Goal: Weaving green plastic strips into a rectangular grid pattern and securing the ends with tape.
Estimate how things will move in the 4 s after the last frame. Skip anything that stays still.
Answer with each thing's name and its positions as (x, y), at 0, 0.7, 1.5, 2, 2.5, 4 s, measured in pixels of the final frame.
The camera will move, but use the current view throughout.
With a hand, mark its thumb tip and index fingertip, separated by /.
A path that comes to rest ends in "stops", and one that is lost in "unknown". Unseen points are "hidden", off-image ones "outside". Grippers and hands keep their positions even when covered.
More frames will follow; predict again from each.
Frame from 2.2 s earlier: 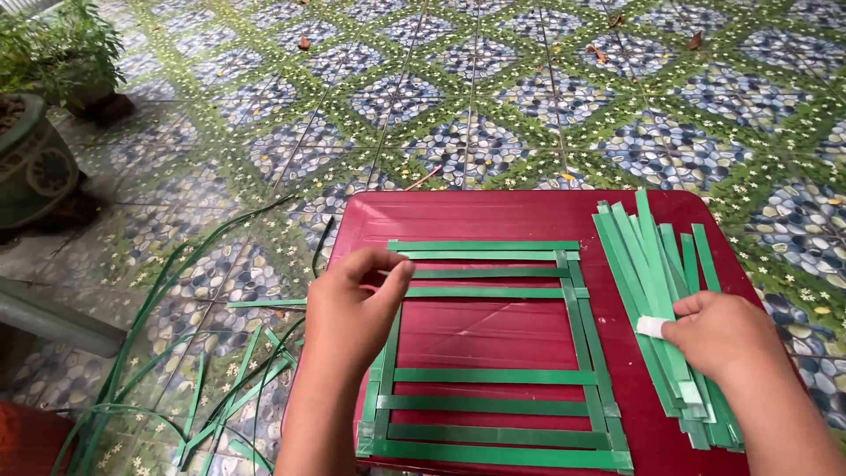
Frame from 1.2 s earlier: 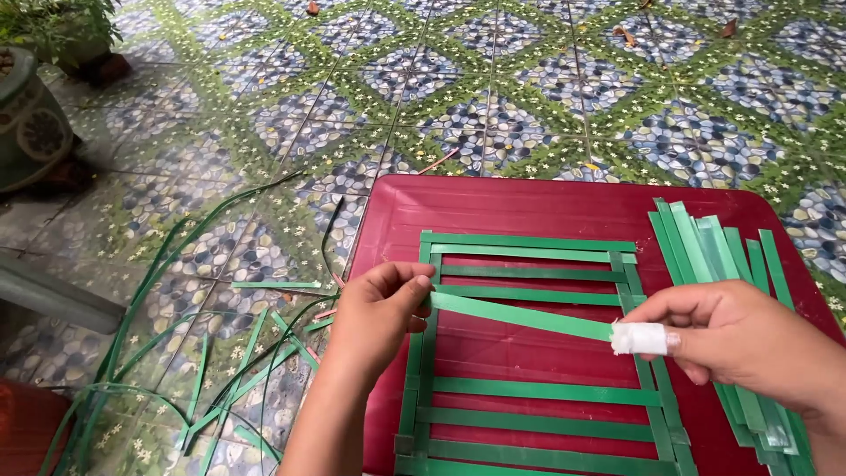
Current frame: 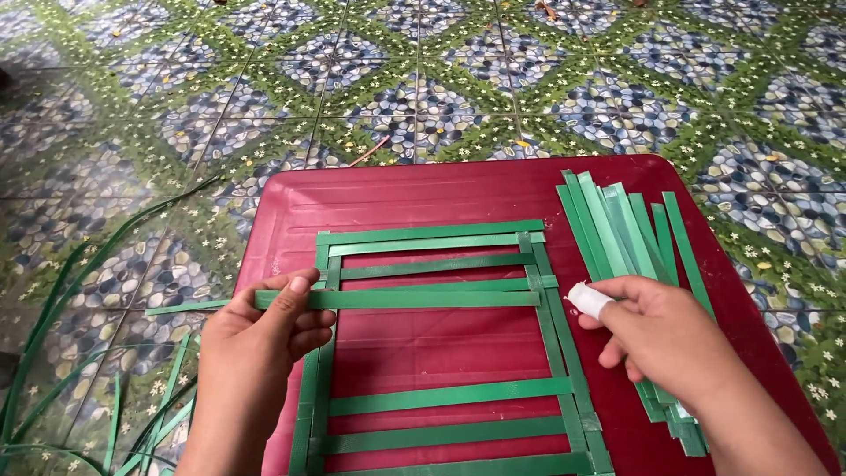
green plastic strip grid: (443, 354) (443, 354) (401, 356) stops
green plastic strip: (397, 299) (382, 303) (381, 307) (366, 323) (365, 327) (382, 321)
left hand: (301, 280)/(302, 284) (287, 284)/(292, 289) (278, 280)/(281, 282) (263, 287)/(267, 293) (259, 293)/(277, 286) (290, 300)/(303, 297)
right hand: (601, 309)/(578, 303) (583, 304)/(566, 299) (555, 327)/(533, 306) (552, 321)/(533, 311) stops

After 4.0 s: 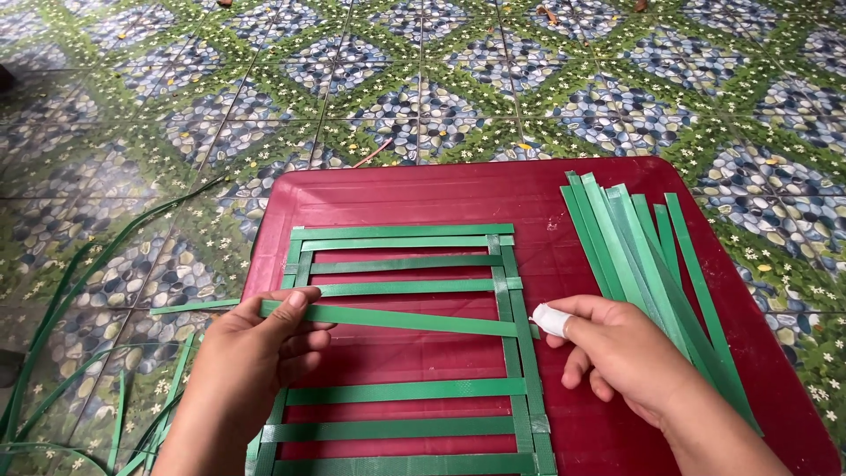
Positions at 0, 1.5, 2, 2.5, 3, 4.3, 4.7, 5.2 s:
green plastic strip grid: (403, 350) (386, 356) (401, 361) (396, 360) (398, 368) (424, 353) (423, 352) (427, 341)
green plastic strip: (390, 319) (387, 345) (397, 349) (393, 349) (396, 351) (428, 330) (429, 325) (435, 310)
left hand: (301, 298)/(313, 295) (509, 405)/(505, 358) (520, 416)/(518, 364) (514, 413)/(515, 362) (519, 422)/(520, 369) (318, 360)/(287, 313) (302, 354)/(286, 346) (305, 308)/(287, 325)
right hand: (556, 321)/(535, 315) (541, 329)/(521, 329) (544, 334)/(527, 334) (547, 337)/(528, 324) (543, 330)/(526, 320) (566, 319)/(552, 309) (568, 319)/(556, 307) (572, 316)/(564, 300)

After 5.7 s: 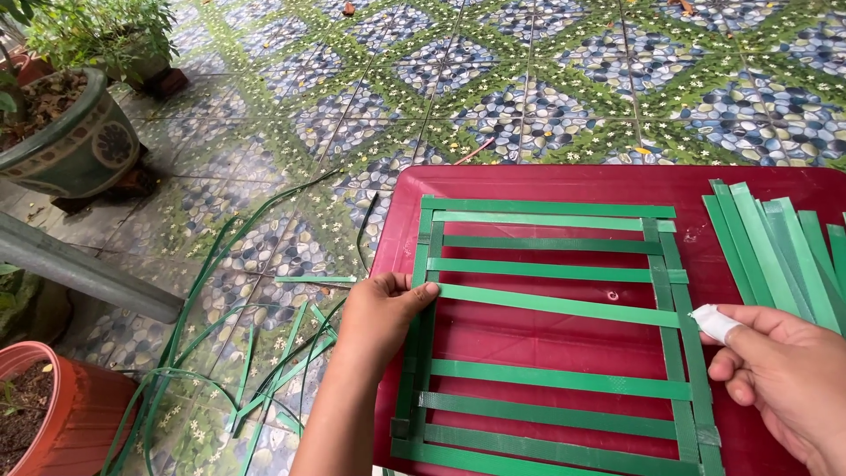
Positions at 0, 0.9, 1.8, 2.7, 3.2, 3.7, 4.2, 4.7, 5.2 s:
green plastic strip grid: (550, 332) (553, 326) (557, 313) (554, 326) (560, 334) stops
green plastic strip: (555, 305) (571, 294) (570, 272) (558, 282) (567, 292) stops
green plastic strip: hidden hidden hidden hidden hidden (791, 315) (819, 300) (589, 342) (540, 270)
darker green plastic strip: hidden hidden hidden hidden hidden hidden (813, 297) (586, 332) (803, 292)
left hand: (437, 286)/(417, 302) (429, 286)/(425, 271) (432, 282)/(423, 269) (433, 289)/(424, 277) (437, 293)/(430, 288) (430, 274)/(432, 267) (436, 273)/(438, 264) (480, 279)/(487, 287) (412, 251)/(425, 250)
right hand: (714, 326)/(705, 313) (738, 312)/(728, 288) (727, 318)/(724, 282) (723, 324)/(714, 283) (715, 324)/(713, 291) (804, 353)/(828, 347) outside (683, 389)/(658, 388) (844, 332)/(825, 297)

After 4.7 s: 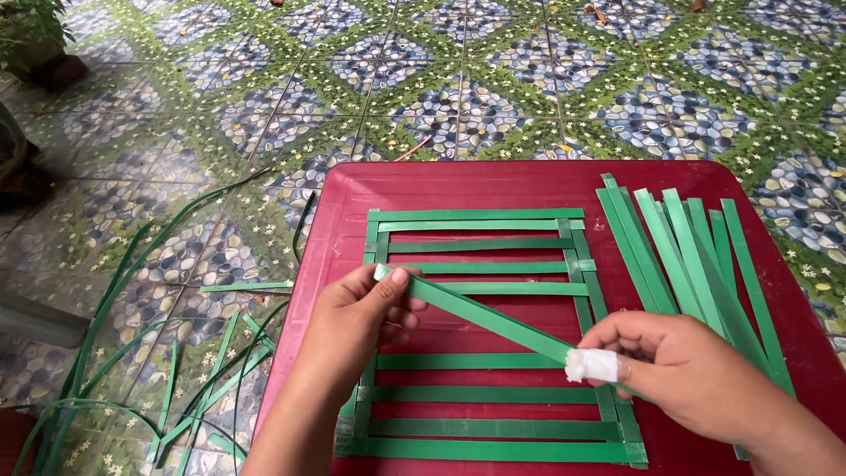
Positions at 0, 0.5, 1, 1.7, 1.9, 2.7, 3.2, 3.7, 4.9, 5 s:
green plastic strip grid: (481, 328) (481, 328) (481, 328) (481, 328) (479, 329) (493, 323) (452, 326) (439, 331) (431, 338) (430, 340)
green plastic strip: (486, 288) (486, 288) (486, 288) (486, 288) (485, 287) (496, 273) (447, 283) (438, 292) (431, 298) (431, 298)
green plastic strip: (509, 329) (461, 263) (464, 273) (449, 297) (454, 300) (479, 296) (425, 315) (405, 340) (407, 365) (406, 367)
darker green plastic strip: (505, 320) (685, 269) (683, 287) (683, 287) (683, 287) hidden hidden hidden hidden hidden
left hand: (403, 275)/(412, 282) (332, 251)/(347, 248) (330, 251)/(342, 256) (339, 276)/(329, 251) (343, 278)/(337, 257) (402, 292)/(379, 270) (543, 347)/(526, 317) (519, 335)/(526, 333) (538, 337)/(528, 343) (538, 339)/(529, 340)
right hand: (591, 364)/(571, 366) (715, 302)/(701, 272) (674, 294)/(647, 277) (618, 308)/(599, 302) (622, 323)/(601, 301) (628, 298)/(609, 281) (587, 313)/(568, 300) (576, 322)/(561, 307) (575, 336)/(557, 316) (575, 339)/(555, 318)

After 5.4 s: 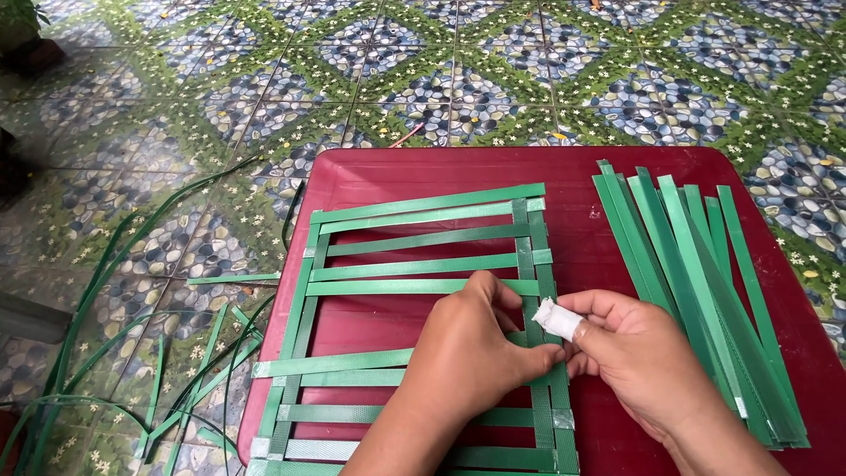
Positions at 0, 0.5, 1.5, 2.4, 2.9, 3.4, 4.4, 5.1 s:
left hand: (561, 355)/(510, 313) (552, 359)/(514, 311) (552, 363)/(512, 311) (508, 344)/(510, 317) (493, 333)/(515, 344) (493, 333)/(515, 344) (497, 335)/(518, 342) (497, 339)/(520, 351)

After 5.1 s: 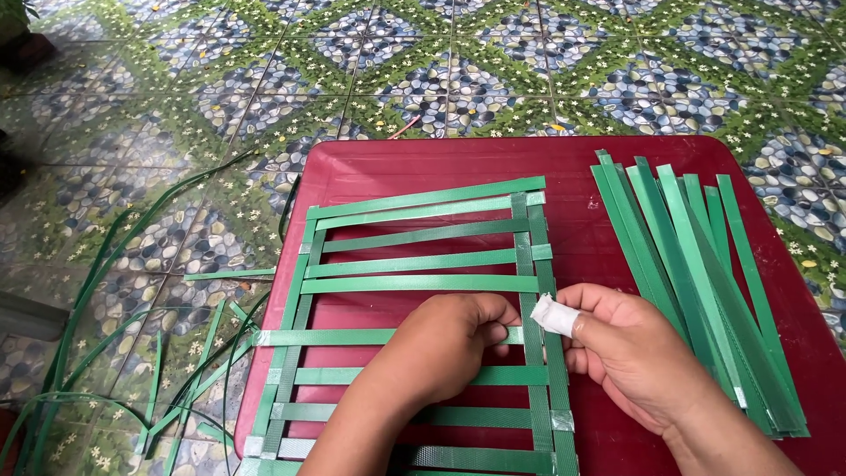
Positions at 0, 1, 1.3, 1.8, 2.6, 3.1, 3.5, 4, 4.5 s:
green plastic strip grid: (418, 325) (420, 322) (418, 323) (433, 326) (510, 268) (516, 254) (521, 252) (527, 251) (529, 252)
green plastic strip: (420, 283) (421, 282) (419, 282) (432, 284) (509, 224) (516, 215) (520, 214) (526, 215) (527, 216)
green plastic strip: (390, 337) (394, 336) (395, 340) (405, 337) (498, 273) (502, 267) (508, 265) stops
left hand: (495, 331)/(518, 343) (498, 322)/(518, 317) (506, 321)/(517, 312) (531, 326)/(528, 337) (341, 258)/(368, 247) (355, 258)/(370, 241) (368, 258)/(378, 243) (362, 259)/(377, 245) (370, 264)/(381, 253)
right hand: (553, 317)/(536, 308) (565, 309)/(542, 302) (558, 315)/(539, 304) (558, 317)/(534, 318) (650, 269)/(633, 259) (641, 261)/(620, 257) (642, 265)/(623, 252) (646, 261)/(633, 246) (658, 261)/(687, 233)

